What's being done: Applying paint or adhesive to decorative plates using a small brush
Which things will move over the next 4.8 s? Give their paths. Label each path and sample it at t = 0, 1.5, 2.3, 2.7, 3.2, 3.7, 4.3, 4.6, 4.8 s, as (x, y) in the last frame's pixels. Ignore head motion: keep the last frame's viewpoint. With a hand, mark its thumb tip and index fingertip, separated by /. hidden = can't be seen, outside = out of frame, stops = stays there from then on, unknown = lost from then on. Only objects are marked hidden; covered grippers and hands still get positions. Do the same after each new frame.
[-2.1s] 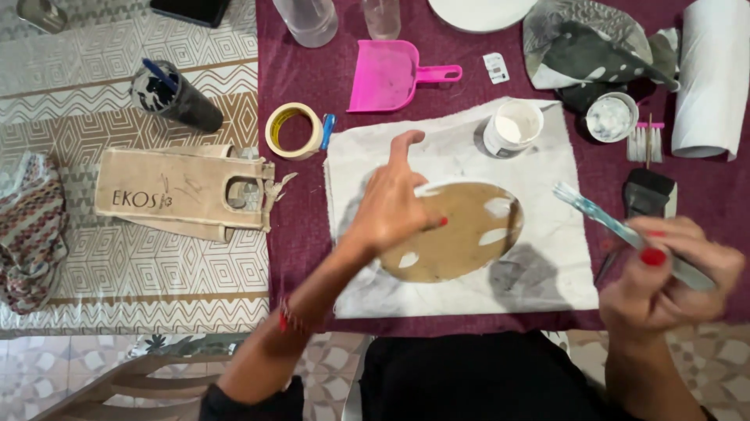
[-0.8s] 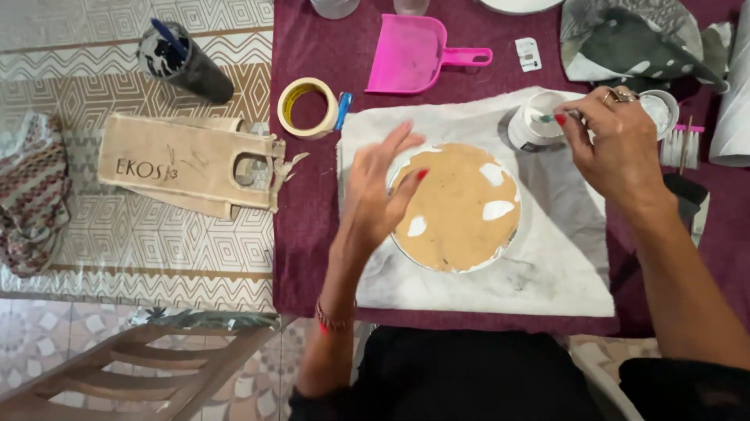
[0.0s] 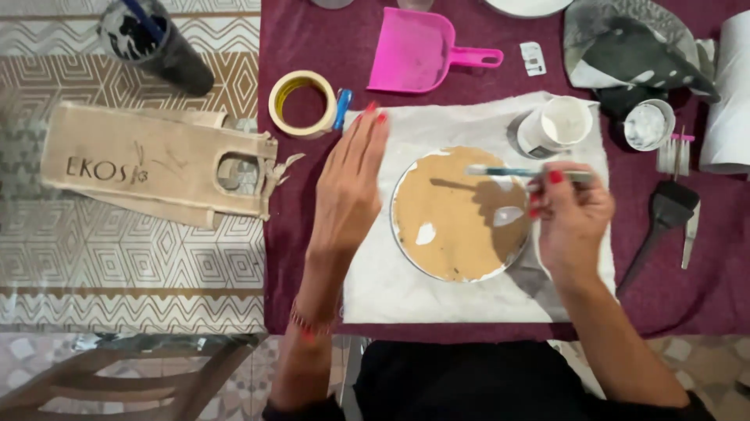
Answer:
small blue paintbrush: (530, 173) (445, 195) (596, 112) (617, 116) (433, 203) (435, 221) (440, 173) (438, 191) (426, 203)
left hand: (356, 160)/(383, 116) (368, 105)/(382, 77) (373, 105)/(378, 78) (369, 105)/(377, 79) (366, 106)/(374, 74) (360, 112)/(373, 76) stops
right hand: (553, 171)/(552, 167) (447, 202)/(442, 196) (584, 111)/(580, 106) (613, 121)/(608, 113) (438, 214)/(431, 205) (442, 222)/(430, 214) (444, 183)/(437, 173) (440, 205)/(434, 191) (434, 207)/(422, 197)

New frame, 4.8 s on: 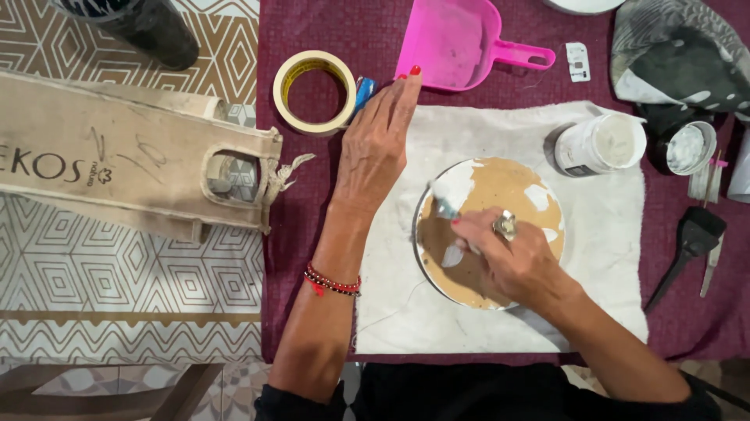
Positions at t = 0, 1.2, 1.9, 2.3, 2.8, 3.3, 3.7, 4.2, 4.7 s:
small blue paintbrush: (463, 228) (455, 250) (460, 211) (486, 201) (449, 262) (483, 262) (454, 218) (451, 246) (478, 282)
left hand: (386, 111)/(414, 73) (385, 111)/(414, 73) (383, 113)/(413, 73) (382, 113)/(411, 73) (381, 115)/(412, 74) (376, 116)/(410, 75) stops
right hand: (471, 233)/(460, 223) (451, 261)/(453, 246) (472, 203)/(463, 202) (488, 207)/(480, 200) (450, 276)/(450, 266) (495, 259)/(482, 264) (467, 209)/(458, 208) (457, 253)/(451, 247) (493, 281)/(481, 289)

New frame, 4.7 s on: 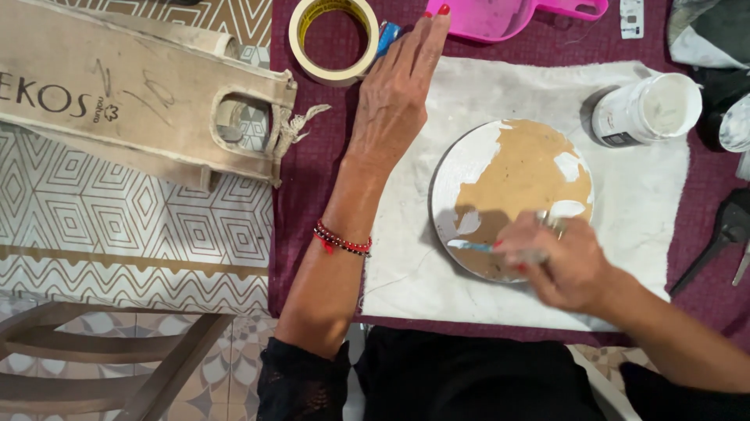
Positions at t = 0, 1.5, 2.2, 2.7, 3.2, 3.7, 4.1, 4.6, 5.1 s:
small blue paintbrush: (497, 249) (494, 286) (538, 165) (508, 203) (499, 259) (503, 173) (490, 204) (500, 219) (486, 189)
right hand: (513, 248)/(499, 257) (509, 285)/(496, 284) (558, 156)/(542, 158) (514, 215)/(504, 202) (519, 276)/(504, 263) (514, 173)/(504, 168) (490, 226)/(500, 199) (514, 215)/(499, 219) (491, 207)/(490, 197)

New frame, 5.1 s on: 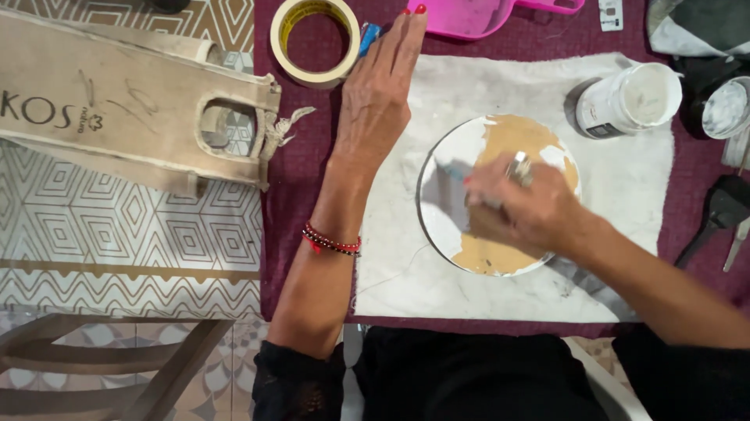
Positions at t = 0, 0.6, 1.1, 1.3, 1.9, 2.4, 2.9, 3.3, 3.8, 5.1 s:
small blue paintbrush: (471, 184) (495, 289) (521, 270) (490, 266) (481, 246) (518, 296) (498, 254) (484, 144) (557, 128) (686, 102)
left hand: (381, 71)/(418, 14) (376, 77)/(416, 27) (375, 79)/(413, 38) (378, 74)/(417, 26) (380, 75)/(418, 25) (374, 74)/(414, 26) (381, 73)/(414, 24) (376, 75)/(418, 16) stops
right hand: (477, 202)/(476, 192) (520, 309)/(501, 297) (529, 272)/(524, 270) (487, 268)/(495, 262) (497, 252)/(484, 249) (553, 313)/(527, 307) (506, 255)/(497, 254) (491, 137)/(486, 138) (584, 112)/(573, 118) (704, 85)/(696, 92)

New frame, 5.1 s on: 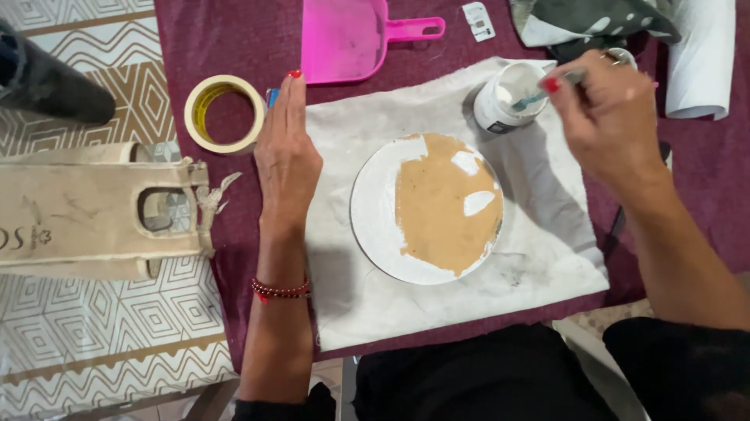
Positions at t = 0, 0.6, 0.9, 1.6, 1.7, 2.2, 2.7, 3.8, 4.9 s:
small blue paintbrush: (546, 91) (484, 152) (433, 150) (459, 145) (446, 139) (451, 140) (480, 143) (577, 71) (489, 142)
right hand: (553, 75)/(551, 81) (503, 144)/(499, 145) (446, 150)/(441, 145) (467, 147)/(470, 139) (457, 142)/(457, 136) (458, 140)/(462, 137) (493, 138)/(496, 132) (602, 57)/(587, 67) (503, 136)/(501, 138)

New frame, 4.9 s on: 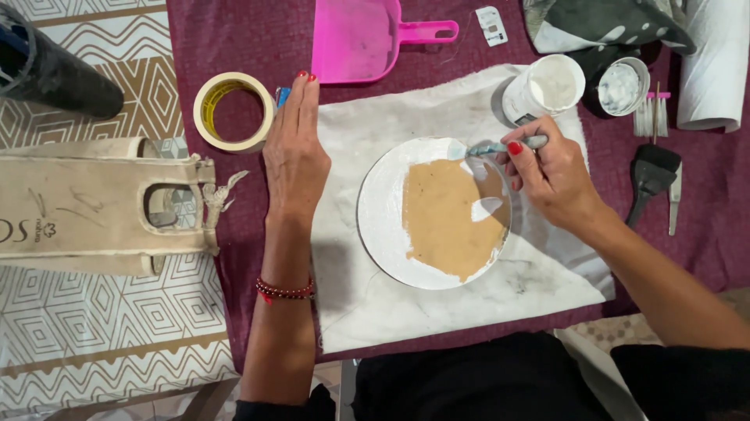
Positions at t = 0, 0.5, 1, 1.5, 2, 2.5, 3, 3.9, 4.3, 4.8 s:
small blue paintbrush: (499, 147) (510, 152) (453, 129) (503, 140) (480, 136) (466, 142) (516, 146) (474, 130) (508, 137) (497, 141)
left hand: (294, 128)/(313, 80) (296, 127)/(313, 82) (297, 129)/(314, 83) (296, 127)/(314, 83) (297, 126)/(314, 84) (306, 116)/(315, 84) stops
right hand: (515, 142)/(511, 143) (520, 143)/(515, 145) (460, 119)/(465, 122) (511, 127)/(513, 132) (490, 139)/(493, 132) (469, 141)/(468, 132) (521, 138)/(519, 134) (483, 124)/(481, 123) (516, 131)/(518, 131) (505, 135)/(502, 136)

